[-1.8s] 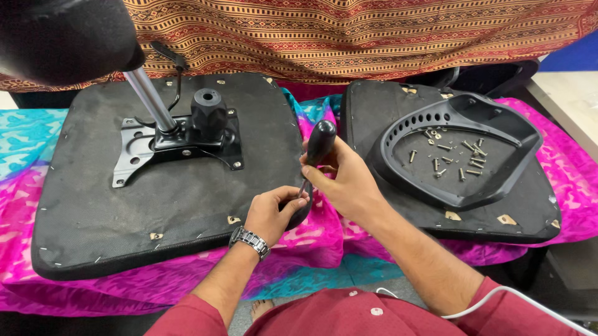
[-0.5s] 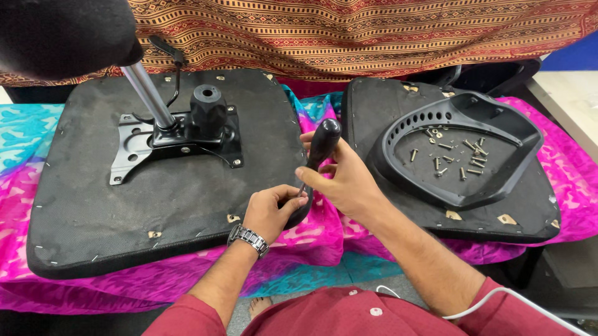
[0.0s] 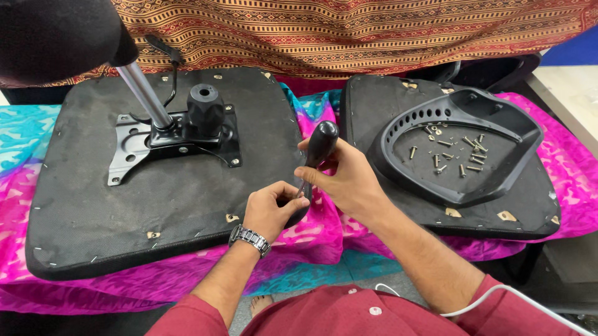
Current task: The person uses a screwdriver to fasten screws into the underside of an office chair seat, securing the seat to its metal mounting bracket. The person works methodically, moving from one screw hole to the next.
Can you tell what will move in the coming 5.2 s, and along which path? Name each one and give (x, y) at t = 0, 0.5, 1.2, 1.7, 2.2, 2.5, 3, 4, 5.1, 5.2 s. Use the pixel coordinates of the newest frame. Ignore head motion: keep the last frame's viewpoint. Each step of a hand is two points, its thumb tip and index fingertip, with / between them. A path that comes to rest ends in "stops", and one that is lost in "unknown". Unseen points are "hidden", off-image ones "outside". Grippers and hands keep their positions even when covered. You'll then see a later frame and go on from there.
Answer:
black-handled screwdriver: (318, 152) (327, 149) (312, 149) (320, 150) (321, 154) (313, 145) (323, 142) (319, 139) (321, 147) (322, 145)
right hand: (300, 174)/(303, 148) (310, 169)/(312, 135) (300, 173)/(300, 143) (304, 173)/(303, 141) (309, 176)/(306, 139) (305, 168)/(305, 140) (306, 166)/(316, 135) (305, 159)/(311, 133) (305, 168)/(308, 142) (307, 167)/(310, 143)

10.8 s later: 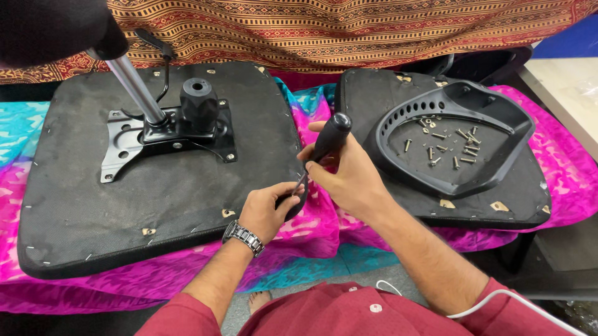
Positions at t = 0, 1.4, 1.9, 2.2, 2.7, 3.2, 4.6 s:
black-handled screwdriver: (325, 145) (324, 145) (327, 148) (366, 138) (415, 168) (437, 168) (295, 195)
left hand: (298, 198)/(300, 185) (302, 200)/(299, 188) (301, 197)/(296, 185) (315, 177)/(315, 174) (389, 156)/(386, 156) (383, 157)/(389, 159) (238, 211)/(241, 207)
right hand: (308, 167)/(311, 131) (305, 170)/(312, 147) (304, 170)/(300, 160) (346, 152)/(344, 151) (395, 167)/(392, 164) (424, 157)/(427, 154) (294, 177)/(288, 185)

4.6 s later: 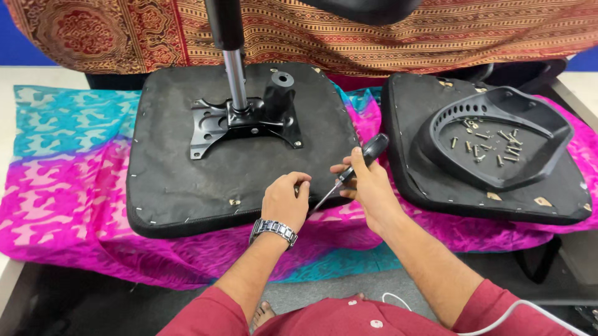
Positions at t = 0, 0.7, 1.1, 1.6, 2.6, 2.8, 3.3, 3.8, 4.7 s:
black-handled screwdriver: (355, 168) (358, 122) (342, 112) (325, 106) (305, 101) (303, 94) (308, 91) (303, 96) (304, 97)
left hand: (305, 182)/(306, 179) (299, 153)/(296, 138) (296, 149)/(294, 138) (299, 144)/(295, 140) (295, 144)/(285, 143) (294, 145)/(287, 141) stops
right hand: (356, 152)/(347, 161) (351, 124)/(354, 113) (334, 118)/(336, 108) (317, 117)/(320, 107) (299, 118)/(304, 100) (302, 110)/(301, 90) (306, 109)/(303, 93) (295, 113)/(298, 99) (303, 113)/(301, 98)

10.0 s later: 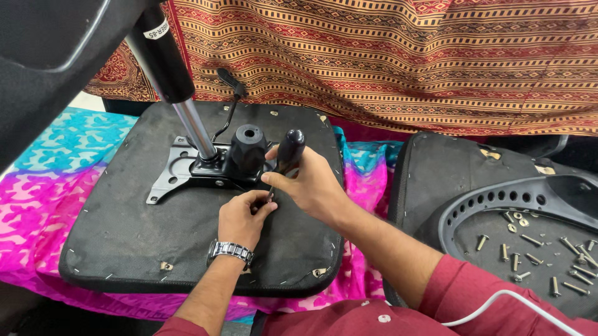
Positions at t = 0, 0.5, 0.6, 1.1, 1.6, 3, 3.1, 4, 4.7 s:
right hand: (264, 178)/(270, 157) (269, 179)/(272, 152) (273, 177)/(273, 152) (266, 177)/(272, 153) (270, 173)/(276, 149) (269, 170)/(271, 144) (265, 173)/(272, 152) (267, 170)/(274, 148) (272, 171)/(278, 146)

